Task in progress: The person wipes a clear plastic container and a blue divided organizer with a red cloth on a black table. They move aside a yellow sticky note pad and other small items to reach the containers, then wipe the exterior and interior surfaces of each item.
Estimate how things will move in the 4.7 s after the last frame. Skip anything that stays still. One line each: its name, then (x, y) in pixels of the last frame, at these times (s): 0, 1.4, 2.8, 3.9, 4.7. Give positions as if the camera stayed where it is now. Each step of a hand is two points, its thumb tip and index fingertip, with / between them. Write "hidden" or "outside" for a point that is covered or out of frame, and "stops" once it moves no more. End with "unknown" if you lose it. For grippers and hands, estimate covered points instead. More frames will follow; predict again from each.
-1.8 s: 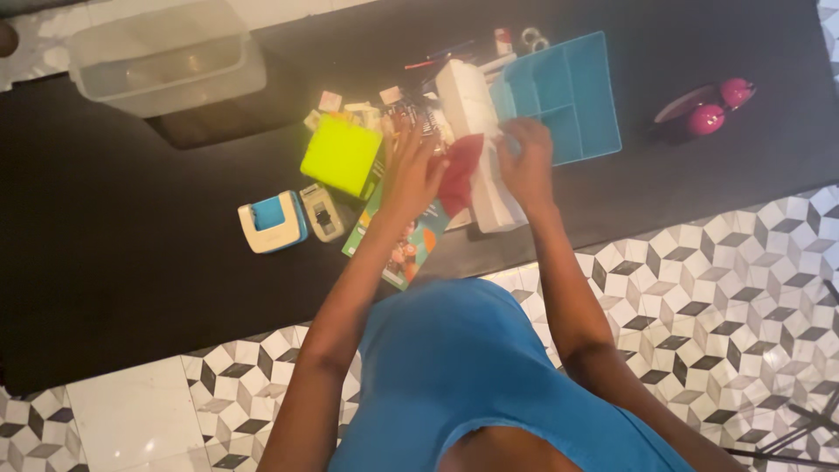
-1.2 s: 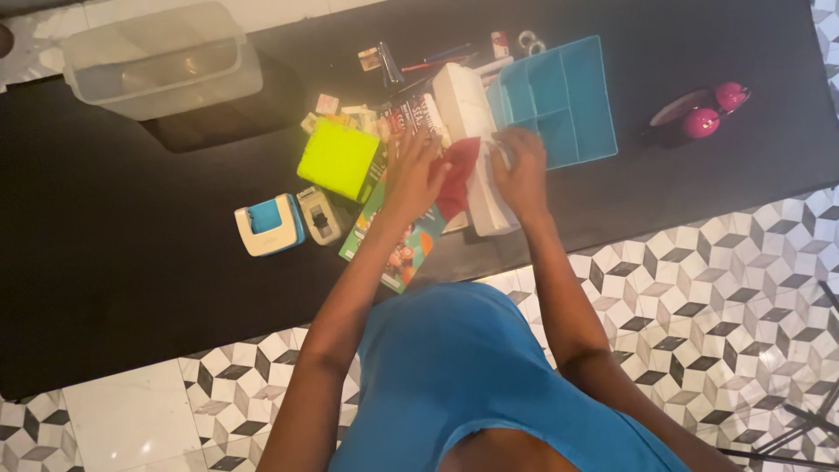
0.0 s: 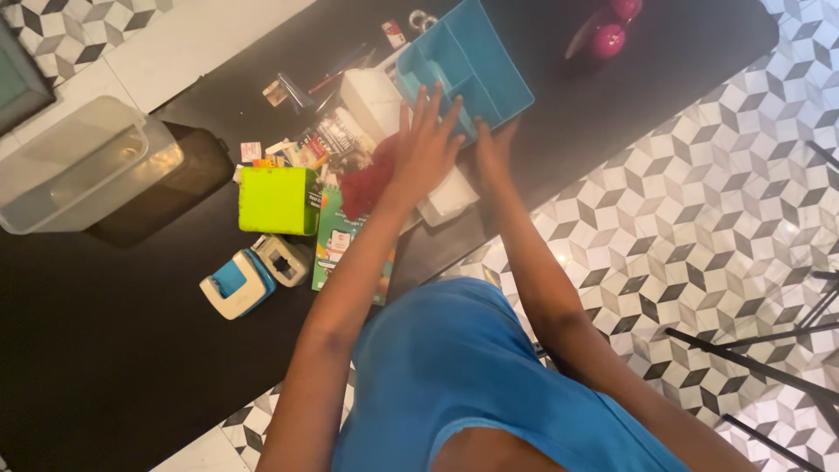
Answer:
blue divided organizer: (464, 72) (241, 123) (246, 120) (275, 125) (269, 122)
red cloth: (367, 181) (328, 186) (228, 142) (277, 234) (259, 256)
left hand: (461, 141)/(457, 98) (222, 194)/(191, 181) (239, 192)/(220, 182) (254, 202)/(235, 186) (251, 194)/(260, 174)
right hand: (478, 121)/(515, 104) (359, 165)/(346, 139) (307, 160)/(278, 128) (333, 205)/(309, 182) (328, 214)/(298, 197)

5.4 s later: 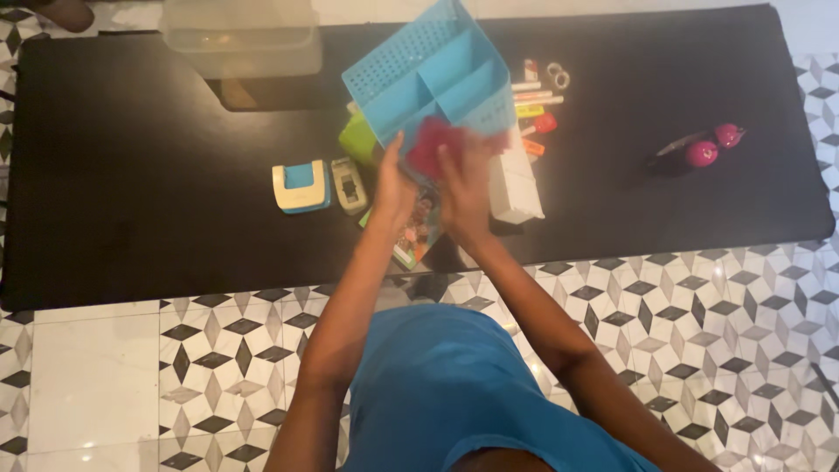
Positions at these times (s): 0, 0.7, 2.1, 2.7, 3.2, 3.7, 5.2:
blue divided organizer: (430, 87) (440, 110) (444, 161) (448, 176) (470, 186) (480, 183) (472, 182)
red cloth: (440, 147) (516, 113) (512, 146) (514, 119) (498, 163) (445, 157) (438, 167)
left hand: (398, 137)/(416, 128) (417, 169)/(398, 135) (379, 150)/(368, 138) (412, 161)/(396, 134) (427, 165)/(410, 139) (431, 171)/(413, 139) (420, 170)/(404, 139)
right hand: (449, 176)/(452, 143) (510, 135)/(538, 103) (521, 141)/(522, 123) (500, 141)/(499, 108) (464, 172)/(466, 166) (452, 165)/(455, 165) (458, 169)/(449, 164)

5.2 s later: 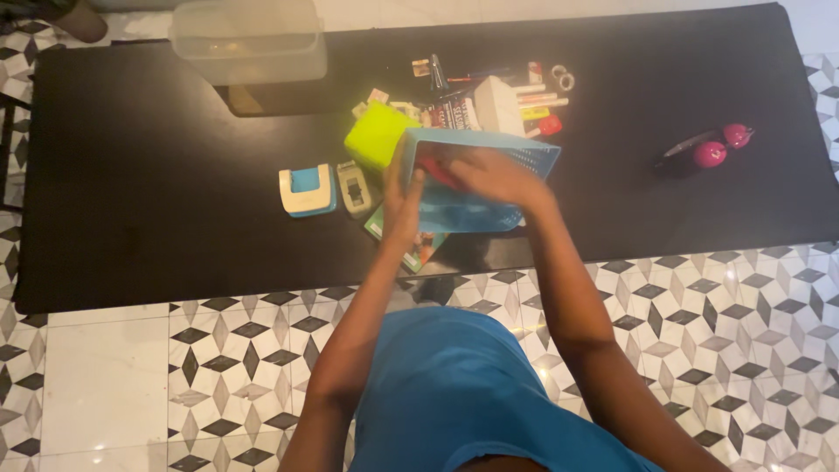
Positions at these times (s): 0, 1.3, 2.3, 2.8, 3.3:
red cloth: (438, 167) (428, 168) (445, 175) (491, 178) (479, 177)
right hand: (457, 168)/(449, 163) (443, 172)/(444, 175) (446, 168)/(439, 161) (473, 170)/(467, 171) (474, 176)/(471, 180)

